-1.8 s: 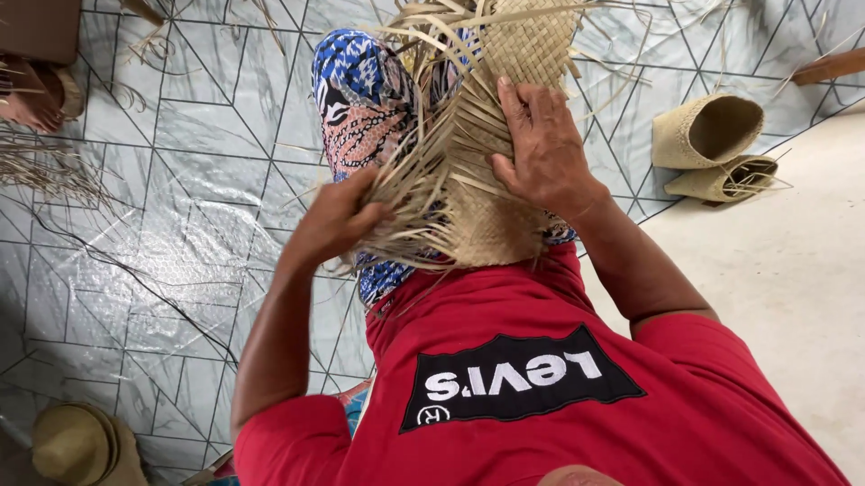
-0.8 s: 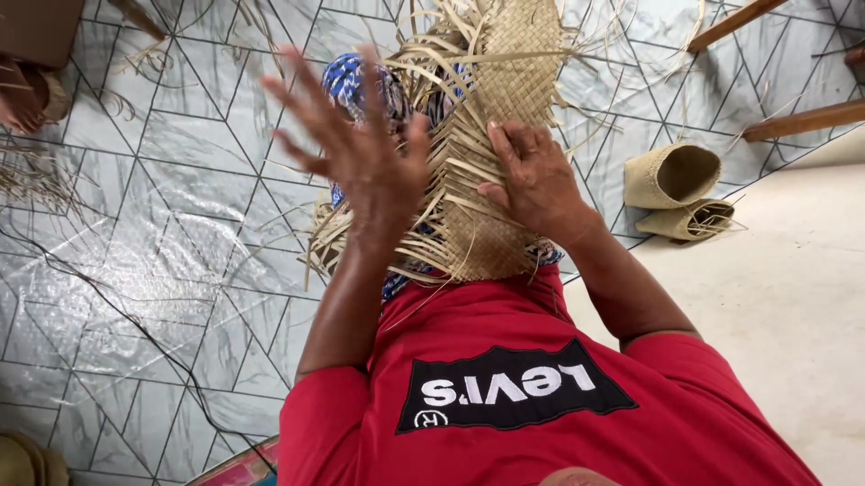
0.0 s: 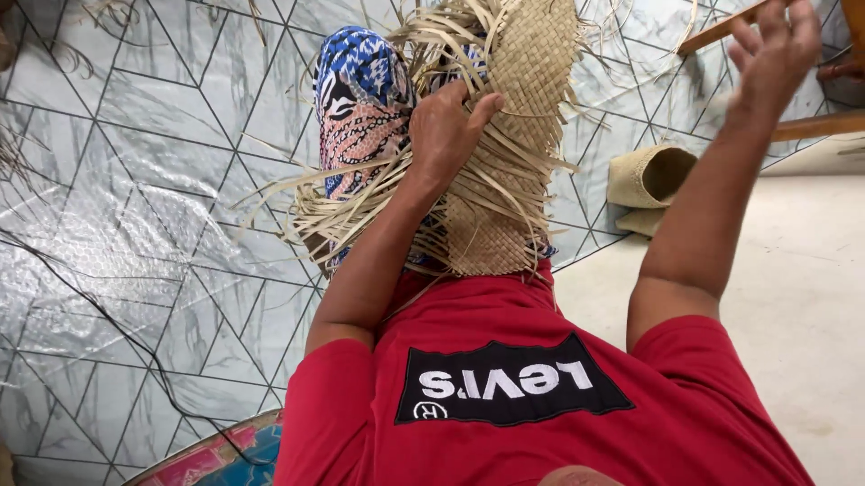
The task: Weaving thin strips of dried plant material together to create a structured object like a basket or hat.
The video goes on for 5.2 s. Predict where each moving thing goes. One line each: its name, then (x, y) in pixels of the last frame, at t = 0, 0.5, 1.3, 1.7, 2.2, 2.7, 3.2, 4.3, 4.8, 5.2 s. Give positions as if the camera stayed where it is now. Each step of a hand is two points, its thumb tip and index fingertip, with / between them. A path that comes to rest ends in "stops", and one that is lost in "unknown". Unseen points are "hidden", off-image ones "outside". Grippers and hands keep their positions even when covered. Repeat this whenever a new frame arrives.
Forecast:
partly woven straw piece with loose strips: (497, 142) (504, 142) (504, 141) (513, 140) (523, 149) (519, 146) (511, 147) (503, 151) stops
left hand: (497, 99)/(469, 114) (501, 98)/(492, 102) (513, 105)/(500, 92) (488, 99)/(483, 107) (520, 92)/(498, 114) (512, 109)/(497, 99) (486, 108)/(477, 105) (468, 110)/(468, 109) stops
right hand: (788, 4)/outside (499, 67)/(499, 69) (502, 132)/(513, 124) (426, 267)/(421, 272) (393, 339)/(384, 329) (459, 214)/(450, 212) (523, 112)/(524, 86) (469, 80)/(471, 75) (493, 106)/(505, 111) (485, 108)/(497, 114)

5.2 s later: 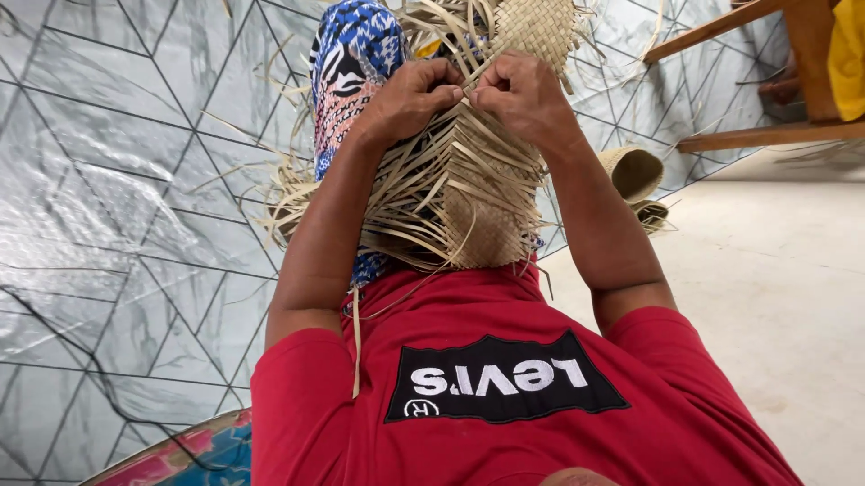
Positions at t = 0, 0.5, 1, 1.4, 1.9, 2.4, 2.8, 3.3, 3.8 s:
left hand: (460, 93)/(458, 98) (465, 91)/(463, 91) (462, 90)/(462, 85) (468, 75)/(461, 84) (465, 78)/(463, 85) (466, 73)/(461, 82) (469, 75)/(468, 82) (472, 78)/(468, 85) (466, 75)/(464, 80)
right hand: (475, 96)/(487, 102) (484, 96)/(504, 100) (493, 76)/(477, 57) (499, 75)/(475, 62) (459, 57)/(474, 58) (490, 105)/(484, 106) (502, 64)/(516, 91) (494, 75)/(490, 81) (503, 20)/(520, 51)

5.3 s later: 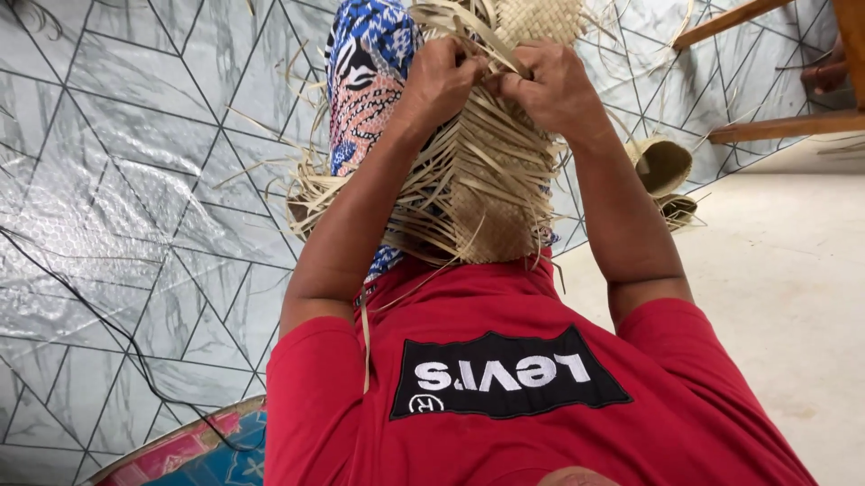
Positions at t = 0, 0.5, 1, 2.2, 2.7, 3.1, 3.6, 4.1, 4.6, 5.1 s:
partly woven straw piece with loose strips: (496, 131) (500, 128) (501, 127) (514, 131) (496, 139) (497, 135) (505, 133) stops
left hand: (482, 61)/(478, 69) (492, 60)/(479, 60) (488, 64)/(482, 61) (498, 59)/(491, 64) (462, 1)/(462, 25) unknown

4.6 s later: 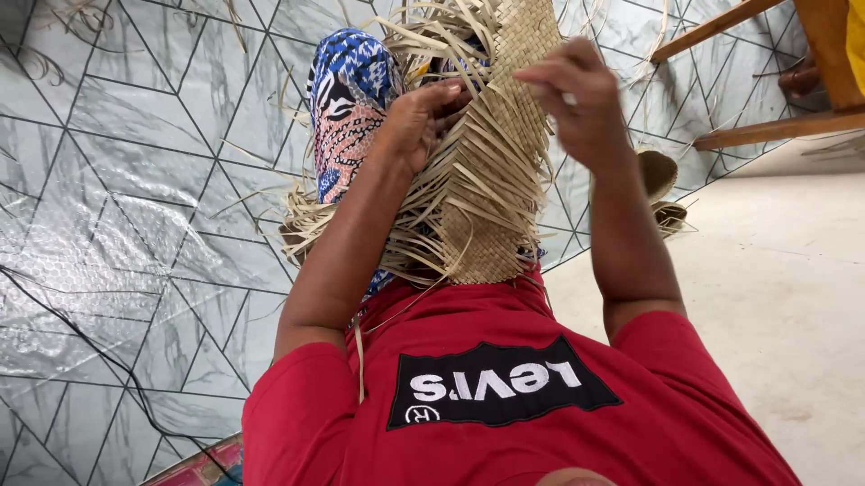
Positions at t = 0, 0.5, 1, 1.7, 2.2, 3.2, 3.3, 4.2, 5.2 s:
left hand: (452, 92)/(460, 85) (430, 85)/(431, 75) (432, 85)/(432, 70) (312, 93)/(252, 82) (497, 92)/(471, 104) (474, 96)/(462, 102) (472, 95)/(458, 95) (167, 282)/(187, 301) (483, 103)/(483, 111)
right hand: (533, 82)/(525, 77) (489, 71)/(488, 71) (486, 73)/(488, 71) (484, 72)/(499, 78) (495, 89)/(505, 87) (389, 333)/(379, 327) (381, 360)/(353, 343) (489, 98)/(484, 93) (545, 90)/(535, 82)

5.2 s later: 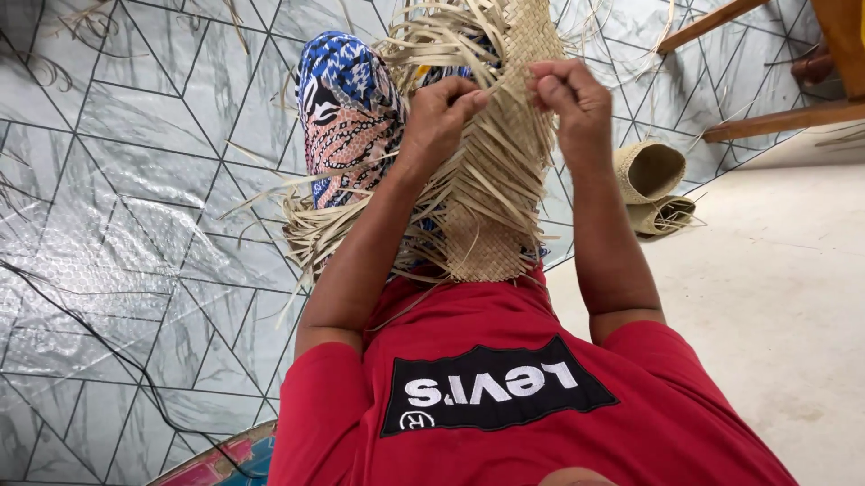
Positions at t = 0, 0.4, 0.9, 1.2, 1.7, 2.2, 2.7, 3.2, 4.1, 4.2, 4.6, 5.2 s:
left hand: (482, 97)/(482, 104) (459, 111)/(463, 108) (462, 113)/(463, 114) (457, 112)/(455, 115) (462, 123)/(456, 122) (461, 130)/(461, 117) (458, 126)/(456, 107) (458, 109)/(456, 110) (459, 92)/(454, 104) (459, 91)/(454, 102) (472, 92)/(470, 102) (469, 98)/(466, 104)
right hand: (545, 82)/(535, 74) (503, 107)/(505, 102) (480, 125)/(499, 126) (487, 120)/(499, 124) (479, 121)/(493, 127) (471, 118)/(488, 129) (463, 134)/(484, 136) (486, 86)/(481, 89) (470, 132)/(482, 124) (516, 106)/(530, 108) (489, 108)/(497, 128) (480, 114)/(486, 118)

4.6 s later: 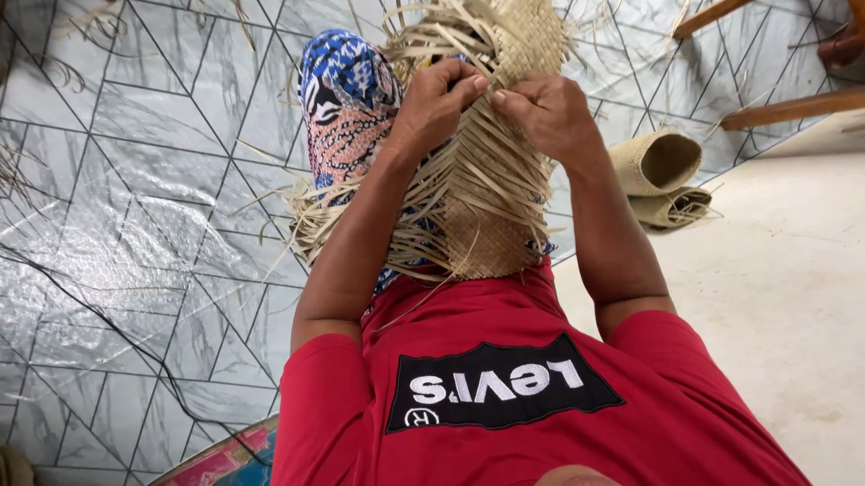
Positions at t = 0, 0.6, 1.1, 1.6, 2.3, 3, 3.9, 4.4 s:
left hand: (481, 82)/(479, 93) (477, 88)/(475, 95) (471, 82)/(465, 93) (471, 76)/(463, 82) (471, 74)/(471, 70) (474, 73)/(476, 81) (471, 83)/(463, 89) (469, 81)/(461, 76)
right hand: (498, 98)/(507, 119) (489, 105)/(495, 109) (484, 93)/(498, 103) unknown

